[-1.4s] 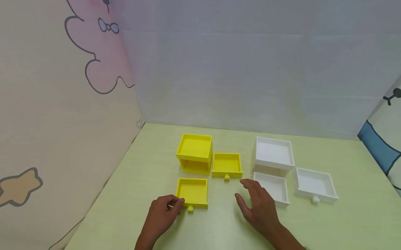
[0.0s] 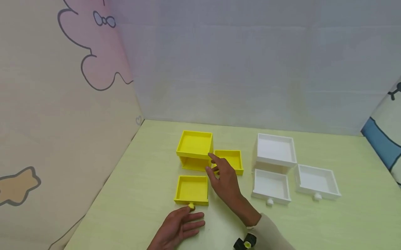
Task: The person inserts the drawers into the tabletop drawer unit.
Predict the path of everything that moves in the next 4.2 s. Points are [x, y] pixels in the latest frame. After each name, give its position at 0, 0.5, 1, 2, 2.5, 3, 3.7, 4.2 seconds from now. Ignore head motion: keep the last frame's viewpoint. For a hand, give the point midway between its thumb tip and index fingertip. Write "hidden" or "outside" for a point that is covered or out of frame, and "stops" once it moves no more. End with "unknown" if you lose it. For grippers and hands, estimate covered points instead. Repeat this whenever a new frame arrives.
yellow drawer with knob: [192, 190] [192, 189] [191, 188] [195, 187] [194, 184] [192, 179] [194, 177] [193, 175]
left hand: [192, 209] [194, 206] [190, 205] [191, 203] [190, 199] [190, 194] [192, 189] [190, 189]

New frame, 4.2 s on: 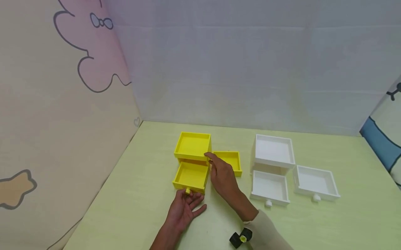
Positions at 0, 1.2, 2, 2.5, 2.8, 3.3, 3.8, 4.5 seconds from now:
yellow drawer with knob: [191, 176] [191, 175] [191, 173] [192, 171] [192, 169] [194, 167] stops
left hand: [188, 190] [191, 185] [189, 185] [189, 184] [191, 181] [193, 177] [194, 171] [197, 171]

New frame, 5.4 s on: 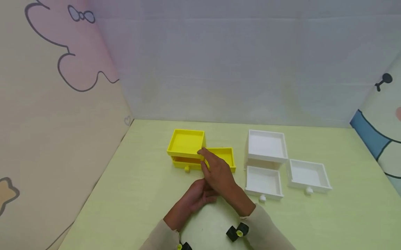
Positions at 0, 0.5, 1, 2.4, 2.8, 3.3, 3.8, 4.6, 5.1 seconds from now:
yellow drawer with knob: [222, 158] [222, 158] hidden [214, 175] [210, 179] [208, 185] [205, 185] [198, 178] [198, 182]
left hand: [213, 181] [219, 175] unknown

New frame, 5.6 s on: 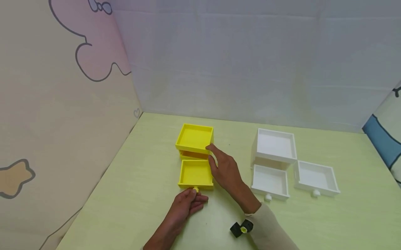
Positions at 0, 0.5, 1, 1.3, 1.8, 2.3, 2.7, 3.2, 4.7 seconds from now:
yellow drawer with knob: [196, 174] [192, 172] [191, 168] [190, 167] [189, 166] [188, 162] [188, 161] [191, 162] [190, 158]
left hand: [199, 193] [194, 191] [191, 186] [189, 184] [188, 182] [189, 179] [190, 176] [190, 181] [187, 172]

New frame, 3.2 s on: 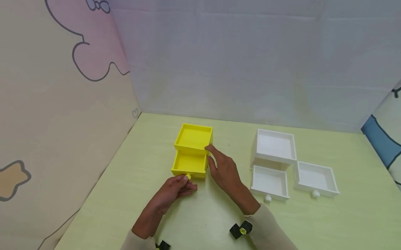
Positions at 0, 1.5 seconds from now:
left hand: [189, 182] [186, 173]

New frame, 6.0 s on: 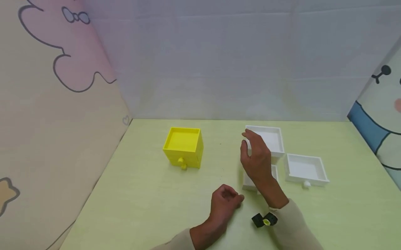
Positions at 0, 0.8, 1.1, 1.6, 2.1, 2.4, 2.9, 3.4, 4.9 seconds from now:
white drawer with knob: [252, 180] [252, 180] [252, 180] [263, 175] [262, 176] [261, 175] [261, 174] [259, 172] [259, 170]
left hand: [240, 196] [257, 199] [259, 196] [260, 194] [259, 192] [259, 192] [258, 191] [257, 190] [257, 186]
right hand: [243, 137] [262, 133] [267, 133] [274, 132] [278, 132] [278, 133] [275, 133] stops

